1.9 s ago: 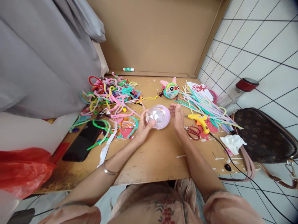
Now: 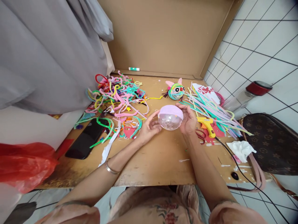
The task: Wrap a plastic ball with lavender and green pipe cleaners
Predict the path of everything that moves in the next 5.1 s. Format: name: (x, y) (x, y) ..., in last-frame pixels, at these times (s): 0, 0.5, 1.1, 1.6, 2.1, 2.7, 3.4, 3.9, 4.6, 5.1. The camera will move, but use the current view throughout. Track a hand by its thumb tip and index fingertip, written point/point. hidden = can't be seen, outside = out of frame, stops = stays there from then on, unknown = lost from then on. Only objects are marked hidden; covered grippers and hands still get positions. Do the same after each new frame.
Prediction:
clear plastic ball half wrapped in lavender pipe cleaners: (170, 118) (165, 119) (163, 113) (161, 114) (166, 115) stops
left hand: (163, 127)/(159, 111) (166, 132)/(156, 110) (162, 129)/(155, 112) (160, 123)/(152, 109) (164, 127)/(157, 111) (163, 124)/(159, 111) (164, 122)/(160, 110) stops
right hand: (188, 106)/(181, 108) (181, 105)/(172, 106) (170, 117)/(168, 105) (172, 109)/(168, 105) (168, 116)/(171, 106) (173, 113)/(173, 107) (174, 113)/(174, 107) (176, 111)/(176, 106) (176, 111)/(178, 107) (181, 109)/(181, 106)

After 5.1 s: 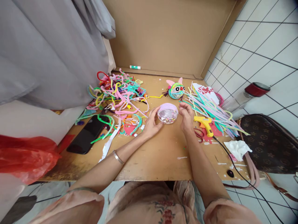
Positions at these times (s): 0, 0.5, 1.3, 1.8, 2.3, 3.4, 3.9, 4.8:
right hand: (181, 108)/(181, 105) (183, 105)/(178, 110) (178, 105)/(177, 110) (177, 108)/(178, 111) (184, 104)/(182, 106) (183, 105)/(182, 107) (186, 104)/(183, 112) (181, 107)/(178, 111)

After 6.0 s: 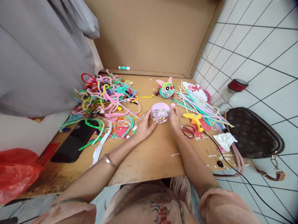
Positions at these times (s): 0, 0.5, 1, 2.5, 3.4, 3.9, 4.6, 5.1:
green pipe cleaner: hidden hidden hidden hidden hidden hidden outside (77, 59)
left hand: (156, 123)/(153, 110) (156, 123)/(153, 109) (158, 122)/(154, 109) (156, 122)/(151, 109) (101, 35)/(101, 48) unknown
right hand: (171, 107)/(169, 109) (171, 107)/(168, 107) (171, 106)/(168, 107) (173, 108)/(171, 106) (175, 112)/(171, 111) (175, 111)/(171, 111) (176, 111)/(173, 111) (180, 112)/(177, 109)

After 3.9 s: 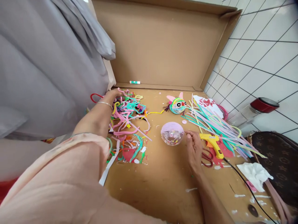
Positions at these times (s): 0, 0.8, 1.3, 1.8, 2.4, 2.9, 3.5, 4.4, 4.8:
green pipe cleaner: hidden (84, 31) (93, 83) (131, 121) (219, 166) (183, 181) (165, 161) (147, 183) (162, 171)
right hand: (189, 134)/(184, 133) (191, 134)/(186, 132) (196, 137)/(192, 132) (128, 147)/(131, 140) (207, 160)/(195, 172) (178, 198)/(175, 198) (190, 182)/(185, 184) outside (198, 207)/(197, 212)

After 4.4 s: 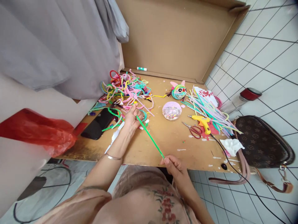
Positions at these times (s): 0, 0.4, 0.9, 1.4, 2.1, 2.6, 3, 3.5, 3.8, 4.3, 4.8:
green pipe cleaner: (150, 136) (161, 132) (190, 124) (159, 135) (158, 134) (144, 114) (154, 118) (163, 120) (164, 125) (169, 125) (169, 124)
left hand: (136, 101)/(137, 105) (140, 102)/(141, 108) (160, 116)/(161, 116) (162, 117)/(161, 121) (165, 121)/(162, 121) (141, 103)/(141, 107) (146, 105)/(144, 109) (151, 106)/(150, 112) (159, 113)/(158, 116) (163, 117)/(162, 120) (163, 118)/(164, 121)
right hand: (165, 158)/(161, 168) (184, 153)/(183, 158) (225, 129)/(226, 134) (163, 119)/(164, 118) (161, 120)/(162, 124) (161, 125)/(162, 126) (161, 126)/(159, 119) (176, 117)/(178, 119) (176, 122)/(179, 116) (164, 124)/(162, 126) (167, 123)/(166, 126)

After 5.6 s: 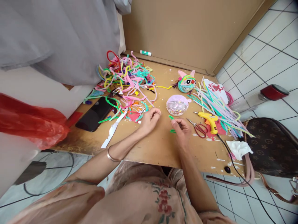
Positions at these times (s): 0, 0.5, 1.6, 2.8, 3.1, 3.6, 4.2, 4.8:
left hand: (161, 114)/(159, 118) (171, 121)/(169, 122) (164, 117)/(165, 119) (165, 118)/(163, 123) (165, 118)/(162, 123) (155, 108)/(154, 115) (166, 114)/(166, 117) (171, 118)/(168, 119)

